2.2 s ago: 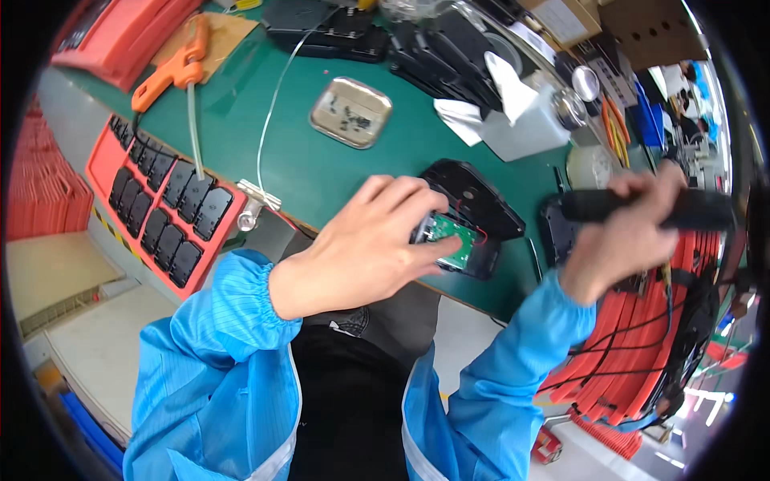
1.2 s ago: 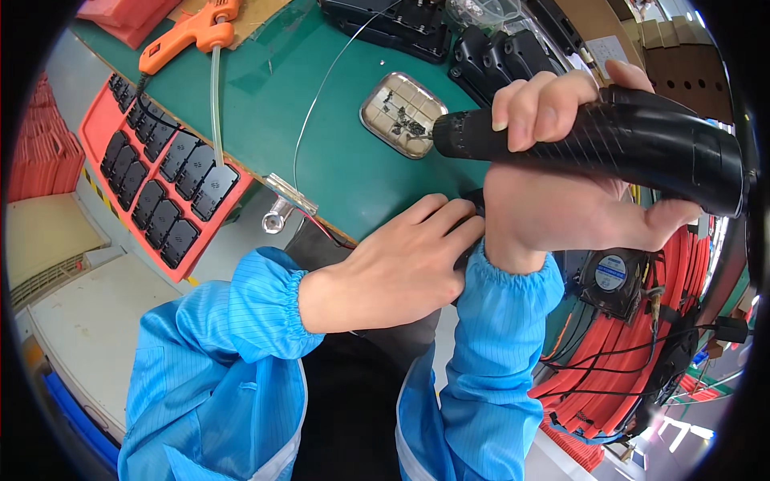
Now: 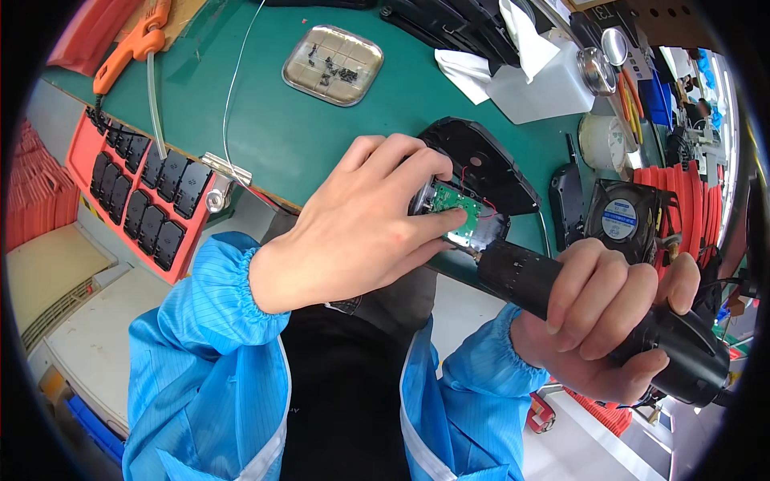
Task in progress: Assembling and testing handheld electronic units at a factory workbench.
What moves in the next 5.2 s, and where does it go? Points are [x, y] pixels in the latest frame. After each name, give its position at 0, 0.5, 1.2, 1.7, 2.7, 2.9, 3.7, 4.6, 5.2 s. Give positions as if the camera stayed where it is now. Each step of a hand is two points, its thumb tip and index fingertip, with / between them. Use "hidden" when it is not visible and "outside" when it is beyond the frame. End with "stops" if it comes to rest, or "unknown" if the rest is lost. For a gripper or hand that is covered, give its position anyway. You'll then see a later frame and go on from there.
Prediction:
black electric screwdriver: [604, 313] [601, 309] [609, 250] [599, 250] [609, 254] [634, 261] outside [604, 147] [592, 306]
left hand: [429, 244]/[449, 221] [416, 245]/[454, 218] [415, 249]/[453, 215] [416, 250]/[454, 217] [412, 245]/[453, 213] [417, 247]/[455, 216] [408, 257]/[415, 232] [429, 249]/[442, 224] [421, 248]/[455, 220]
right hand: [651, 385]/[685, 289] [648, 378]/[679, 285] [667, 293]/[679, 168] [670, 276]/[668, 168] [678, 272]/[684, 207] [728, 302]/[731, 261] unknown

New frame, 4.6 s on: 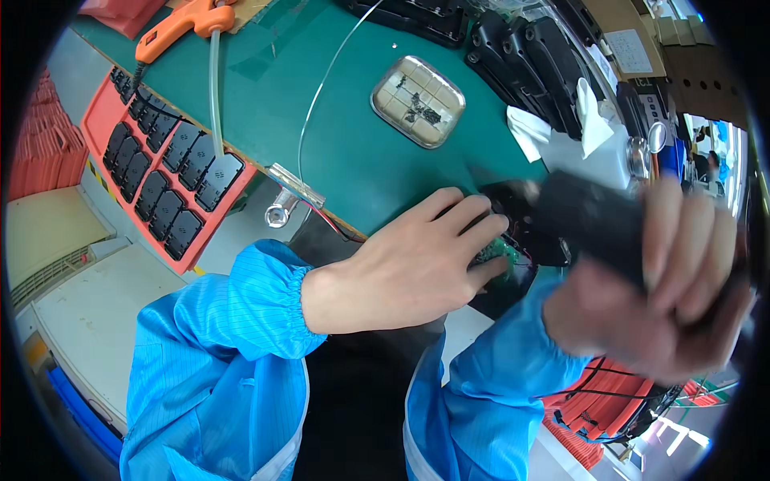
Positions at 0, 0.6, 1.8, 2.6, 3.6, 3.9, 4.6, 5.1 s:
black electric screwdriver: [644, 247] [605, 347] [607, 355] [599, 340] [647, 278] [603, 111] [570, 66] [575, 48]
left hand: [467, 284]/[481, 262] [459, 281]/[494, 261] [451, 288]/[494, 258] [444, 273]/[496, 255] [459, 274]/[496, 257] [457, 276]/[476, 255] [449, 285]/[448, 268] [441, 281]/[442, 265]

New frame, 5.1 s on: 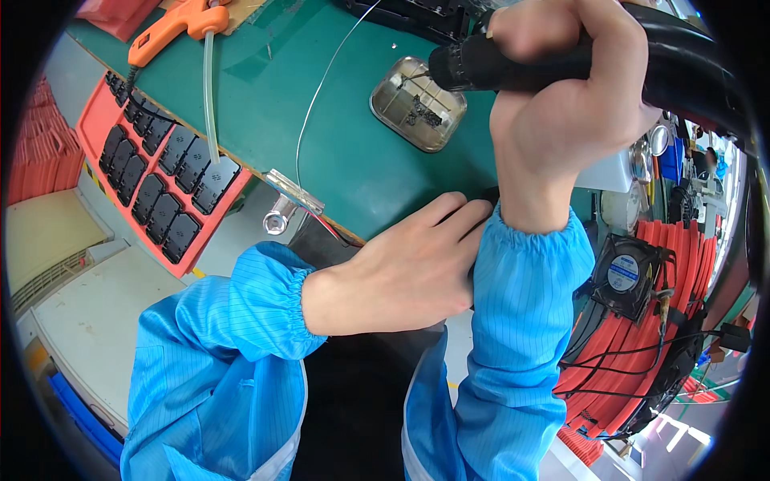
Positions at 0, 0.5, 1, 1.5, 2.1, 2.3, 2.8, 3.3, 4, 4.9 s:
black electric screwdriver: [590, 60] [647, 273] [613, 356] [607, 351] [622, 316] [620, 299] [614, 294] [621, 298] [586, 118] [643, 168]
left hand: [443, 287]/[444, 271] [469, 296]/[490, 269] [466, 292]/[495, 270] [455, 284]/[497, 267] [458, 290]/[491, 267] [459, 287]/[489, 265] [459, 285]/[485, 266] [461, 283]/[488, 265] [446, 289]/[451, 269] [408, 124]/[417, 100]
right hand: outside/[560, 0] [728, 338]/[720, 319] [650, 410]/[680, 352] [644, 403]/[677, 344] [660, 386]/[688, 331] [659, 335]/[680, 282] [651, 313]/[668, 268] [653, 313]/[674, 263] [692, 116]/[669, 87] [718, 168]/[710, 139]

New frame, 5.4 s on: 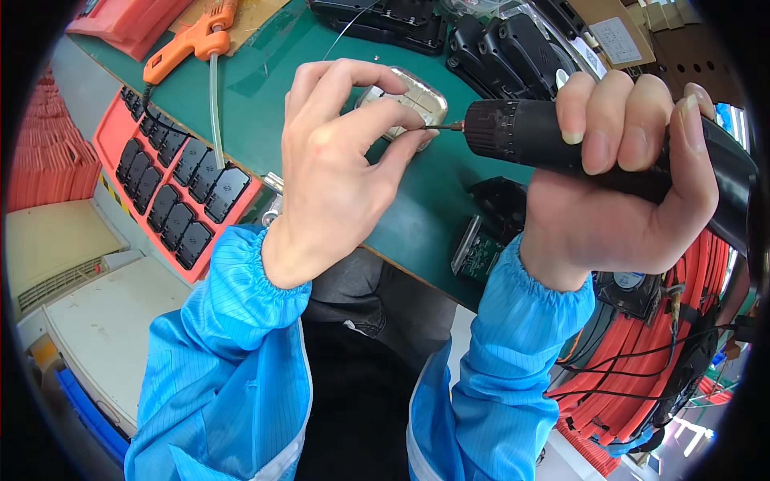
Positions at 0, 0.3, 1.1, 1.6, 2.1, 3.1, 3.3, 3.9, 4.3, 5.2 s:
black electric screwdriver: [611, 147] [618, 157] [637, 308] [627, 304] [625, 303] [560, 96] [586, 114] [626, 244] [631, 309] [605, 350]
left hand: [405, 134]/[412, 119] [407, 140]/[415, 124] [450, 289]/[480, 231] [450, 290]/[483, 228] [451, 288]/[485, 226] [444, 251]/[444, 235] [402, 173]/[401, 156] [418, 190]/[430, 170] [449, 253]/[470, 197] [452, 286]/[488, 229]
right hand: [697, 151]/[680, 95] [710, 212]/[707, 146] [662, 313]/[687, 252] [653, 306]/[677, 246] [649, 299]/[666, 244] [602, 56]/[564, 35] [674, 117]/[638, 75] [727, 300]/[735, 223] [688, 373]/[719, 301] [613, 366]/[656, 316]

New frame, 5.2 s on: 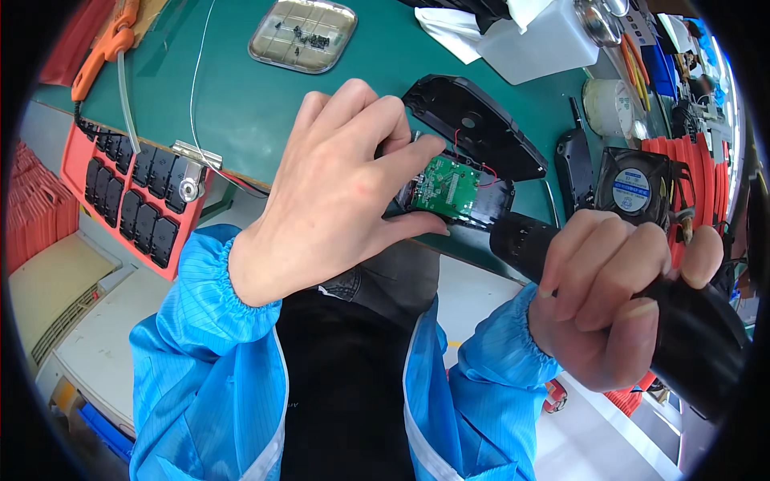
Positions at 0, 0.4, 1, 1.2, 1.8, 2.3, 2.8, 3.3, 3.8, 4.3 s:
black electric screwdriver: [620, 295] [604, 266] [691, 167] [677, 124] [663, 81] stops
black handheld unit with green circuit board and screen: [455, 190] [459, 193] [446, 189] [450, 186] [446, 187] [442, 195] [446, 192] [442, 188] [377, 234] [247, 193]
black plastic back cover: [475, 124] [475, 124] [475, 124] [475, 124] [458, 121] [453, 162] [448, 181] [444, 179] [392, 230] [242, 183]
left hand: [410, 226]/[437, 148] [411, 226]/[439, 148] [408, 221]/[429, 145] [410, 222]/[431, 146] [429, 219]/[443, 177] [402, 226]/[412, 183] [378, 214]/[385, 163] [398, 219]/[418, 167] [450, 298]/[438, 195] [285, 212]/[315, 112]
right hand: [634, 320]/[691, 235] [654, 284]/[686, 181] [709, 129]/[709, 120] [680, 71]/[682, 82] [513, 167]/[513, 158] [495, 220]/[514, 207] [468, 239]/[493, 235] [461, 232]/[491, 215] [386, 306]/[430, 261] [439, 232]/[441, 228]

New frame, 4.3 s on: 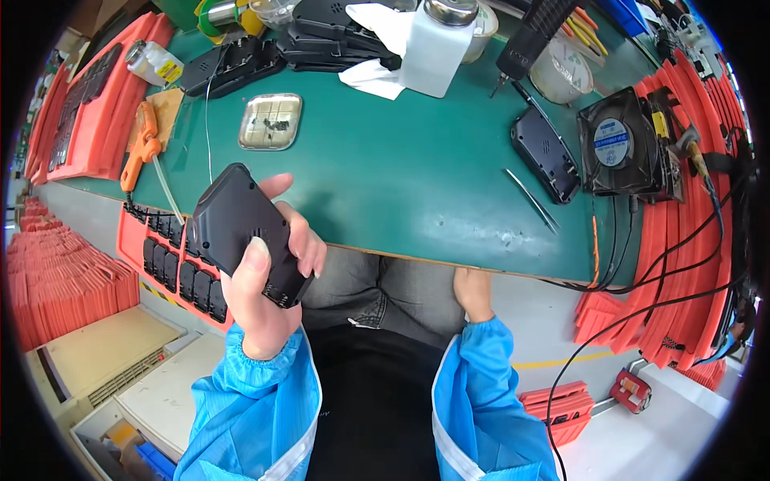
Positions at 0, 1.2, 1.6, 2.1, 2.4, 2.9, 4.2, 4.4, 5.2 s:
black handheld unit with green circuit board and screen: [250, 237] [274, 236] [273, 229] [287, 238] [286, 239] [307, 237] [399, 259] [399, 258] [405, 248]
black plastic back cover: [255, 234] [274, 235] [275, 228] [294, 234] [299, 236] [326, 232] hidden hidden hidden
left hand: [255, 237]/[284, 177] [202, 251]/[310, 184] [205, 246]/[315, 180] [204, 296]/[325, 181] [220, 307]/[338, 189] [296, 303]/[351, 200] [363, 233]/[381, 210] [364, 235]/[382, 212] [341, 227]/[365, 194]
right hand: [462, 253]/[465, 249] [461, 225]/[459, 219] [497, 252]/[486, 240] [346, 315]/[362, 272] [340, 297]/[359, 259] [345, 310]/[355, 266] [398, 286]/[395, 224] [396, 287]/[396, 226] [414, 304]/[396, 240]

